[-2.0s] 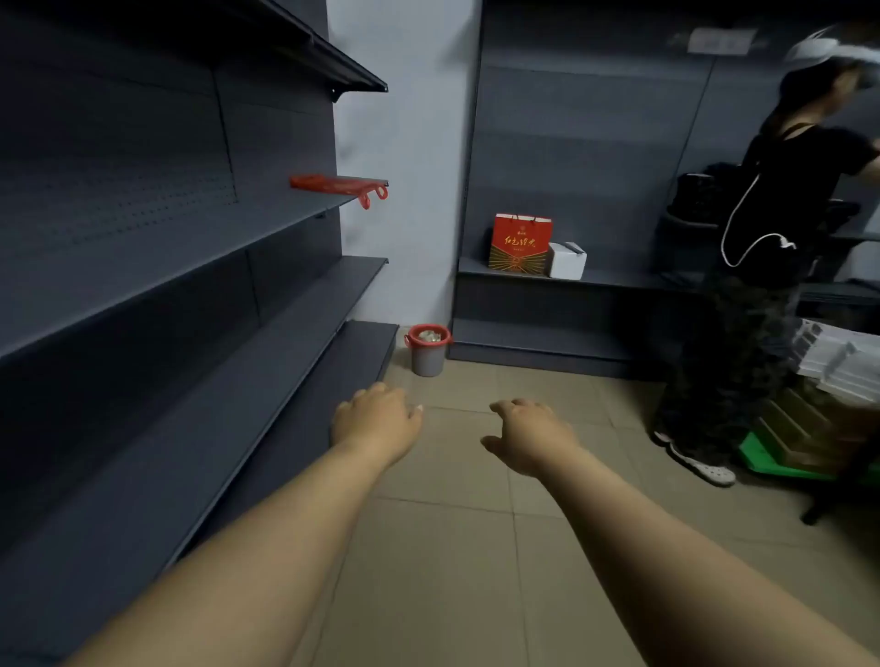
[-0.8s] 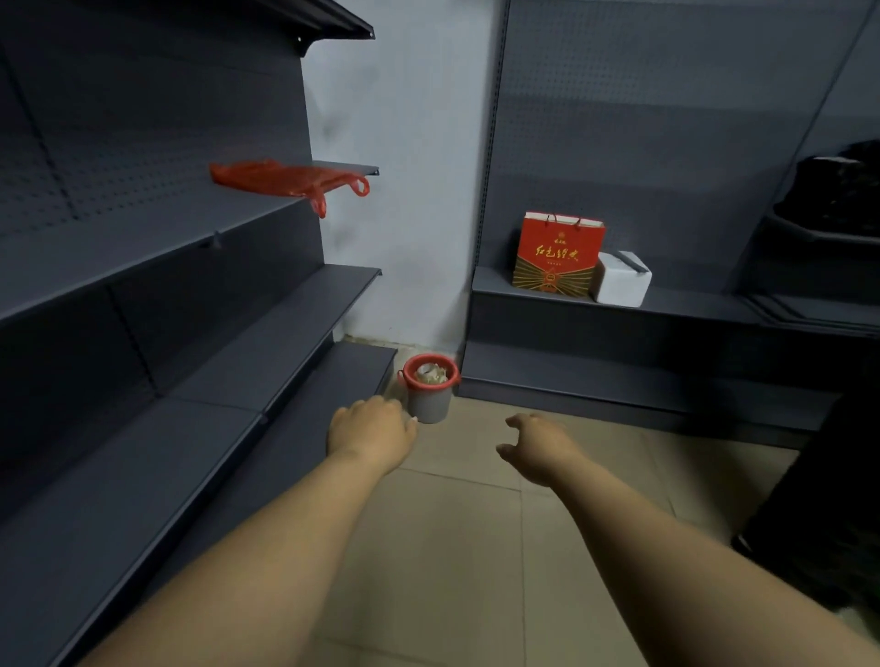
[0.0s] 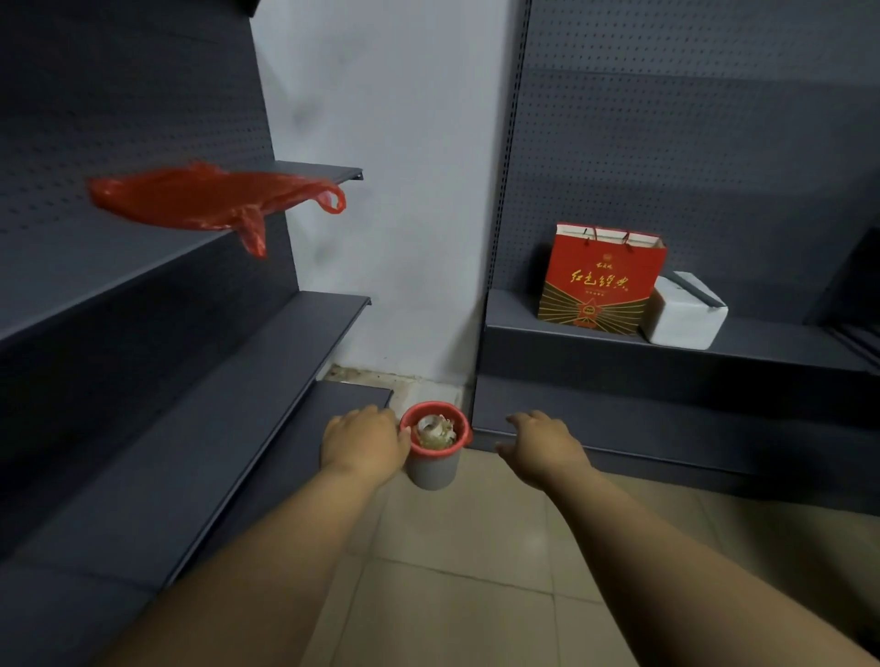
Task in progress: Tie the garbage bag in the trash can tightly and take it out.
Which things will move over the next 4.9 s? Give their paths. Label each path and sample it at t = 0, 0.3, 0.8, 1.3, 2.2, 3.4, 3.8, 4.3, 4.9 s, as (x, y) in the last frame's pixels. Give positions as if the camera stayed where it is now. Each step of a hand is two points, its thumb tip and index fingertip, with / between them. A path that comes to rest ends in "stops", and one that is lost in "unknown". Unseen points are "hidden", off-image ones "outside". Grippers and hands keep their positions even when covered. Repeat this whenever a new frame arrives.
filled red garbage bag: (435, 429) (435, 429) (435, 429) (435, 429) (435, 429) (436, 431) (437, 425) (434, 421) (429, 410)
left hand: (407, 421)/(390, 417) (408, 379)/(395, 379) (416, 340)/(404, 348) (430, 319)/(424, 329) (407, 398)/(402, 405) (394, 420)/(396, 431) (400, 413)/(398, 424) (400, 407)/(407, 407) (401, 384)/(408, 388)
right hand: (498, 434)/(507, 419) (486, 401)/(498, 390) (479, 352)/(485, 346) (481, 323)/(481, 319) (461, 393)/(464, 396) (471, 424)/(467, 423) (468, 400)/(467, 398) (450, 397)/(448, 394) (444, 388)/(444, 384)

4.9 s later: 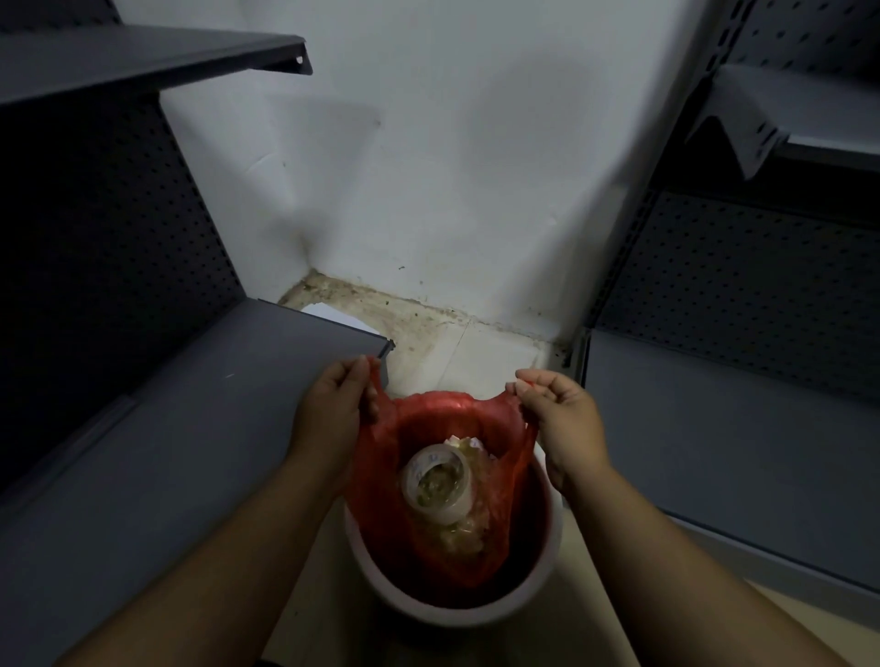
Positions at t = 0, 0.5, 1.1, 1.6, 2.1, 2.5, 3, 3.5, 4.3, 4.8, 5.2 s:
filled red garbage bag: (443, 488) (453, 484) (468, 503) (459, 509) (448, 520) (439, 516) (441, 519) (440, 523) (452, 505) stops
left hand: (361, 358)/(379, 376) (386, 376)/(394, 380) (530, 444)/(554, 449) (430, 385)/(480, 413) (455, 419)/(471, 422) (440, 411)/(441, 404) (455, 443)/(444, 464) (440, 419)/(459, 439) (415, 418)/(394, 396) (400, 411)/(412, 437) (374, 420)/(393, 437)
right hand: (515, 386)/(516, 374) (526, 382)/(526, 382) (488, 373)/(485, 378) (455, 423)/(472, 429) (480, 400)/(475, 414) (429, 485)/(429, 442) (463, 464)/(441, 460) (453, 453)/(447, 428) (544, 418)/(519, 433) (558, 409)/(550, 442) (567, 419)/(561, 459)

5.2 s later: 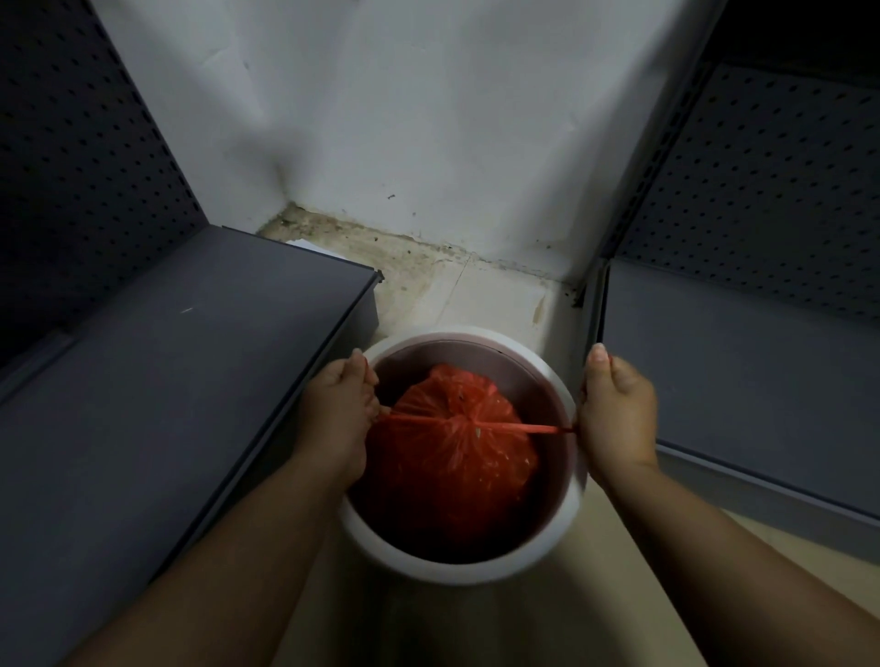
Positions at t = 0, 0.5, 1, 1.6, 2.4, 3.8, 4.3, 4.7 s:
filled red garbage bag: (454, 454) (460, 456) (467, 456) (471, 465) (466, 462) (449, 469) (434, 468) (429, 461)
left hand: (355, 349)/(378, 370) (384, 333)/(415, 335) (406, 335)/(438, 379) (477, 393)/(498, 395) (471, 403)/(479, 392) (445, 406)/(446, 429) (431, 400)/(439, 410) (410, 393)/(411, 408)
right hand: (598, 344)/(592, 391) (562, 346)/(551, 338) (558, 339)/(549, 377) (548, 304)/(529, 353) (489, 357)/(496, 370) (461, 425)/(471, 424) (444, 413)/(451, 414) (473, 428)/(468, 429)

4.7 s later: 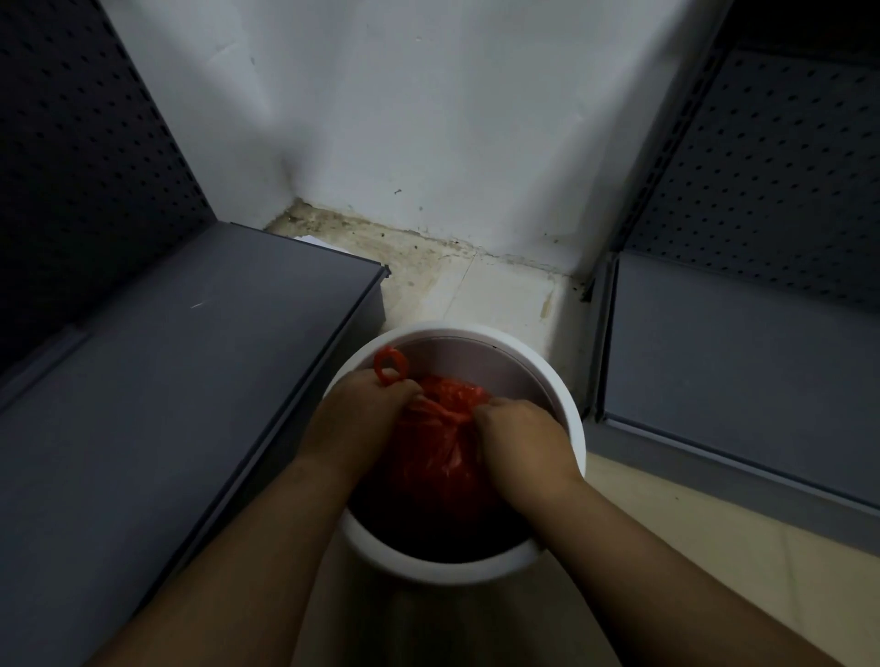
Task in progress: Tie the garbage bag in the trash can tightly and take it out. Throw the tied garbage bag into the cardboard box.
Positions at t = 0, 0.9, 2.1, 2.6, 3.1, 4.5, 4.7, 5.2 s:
filled red garbage bag: (437, 454) (424, 454) (427, 459) (450, 411) hidden hidden hidden hidden
left hand: (418, 385)/(418, 401) (412, 381)/(413, 396) (355, 374)/(356, 360) (311, 295)/(303, 287) unknown
right hand: (481, 421)/(475, 422) (436, 427)/(441, 399) (456, 410)/(447, 406) (497, 308)/(481, 318) unknown

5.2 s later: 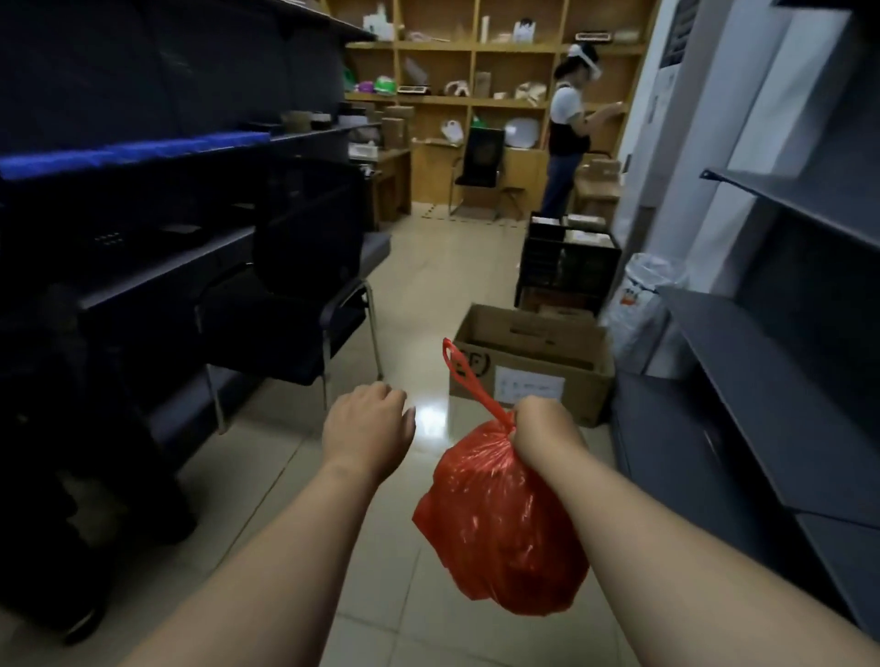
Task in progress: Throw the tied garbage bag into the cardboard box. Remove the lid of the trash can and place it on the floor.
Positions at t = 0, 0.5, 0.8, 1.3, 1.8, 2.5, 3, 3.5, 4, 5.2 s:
filled red garbage bag: (500, 520) (516, 346) (533, 314) (561, 249) (551, 230) (550, 231) (546, 239) hidden hidden hidden
left hand: (411, 403)/(399, 402) (475, 301)/(469, 299) (498, 276)/(492, 278) (526, 236)/(519, 241) (528, 222)/(524, 223) (532, 226)/(530, 228) (568, 213)/(566, 216) (632, 214)/(629, 221) (679, 246)/(684, 253) (868, 649)/outside
right hand: (524, 430)/(515, 426) (555, 335)/(552, 335) (566, 303)/(562, 305) (578, 254)/(573, 257) (569, 234)/(568, 236) (567, 239)/(567, 241) (598, 231)/(601, 233) (654, 231)/(668, 234) (683, 267)/(698, 278) outside

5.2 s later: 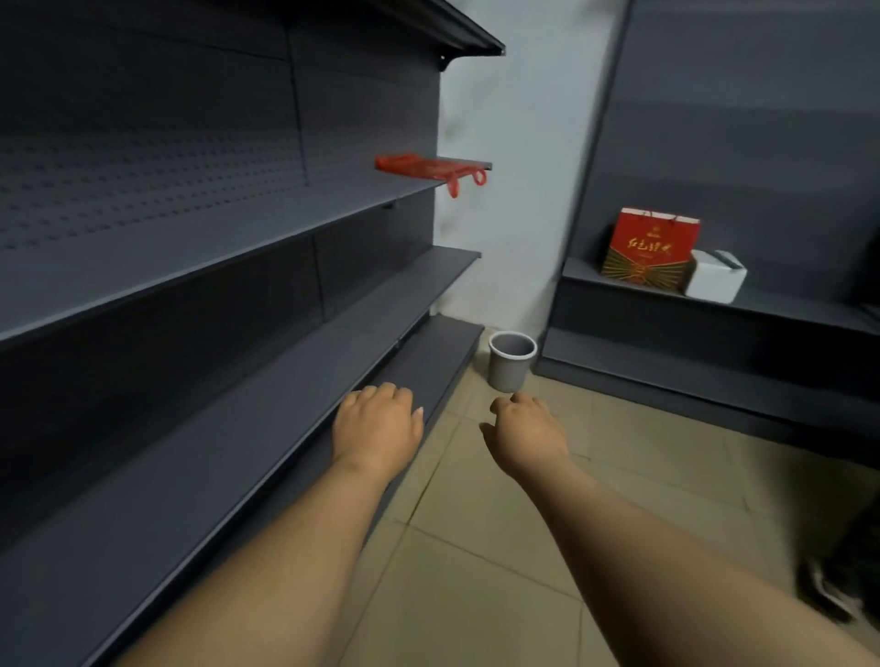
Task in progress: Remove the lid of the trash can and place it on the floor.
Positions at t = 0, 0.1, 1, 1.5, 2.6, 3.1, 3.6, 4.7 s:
left hand: (419, 404)/(405, 397) (433, 374)/(422, 368) (507, 279)/(500, 281) (529, 256)/(522, 258) (515, 280)/(511, 284) (506, 335)/(504, 337) (494, 343)/(494, 341) (493, 339)/(491, 336)
right hand: (483, 417)/(495, 406) (489, 390)/(502, 382) (541, 289)/(548, 288) (565, 266)/(568, 266) (541, 288)/(542, 289) (531, 338)/(532, 337) stops

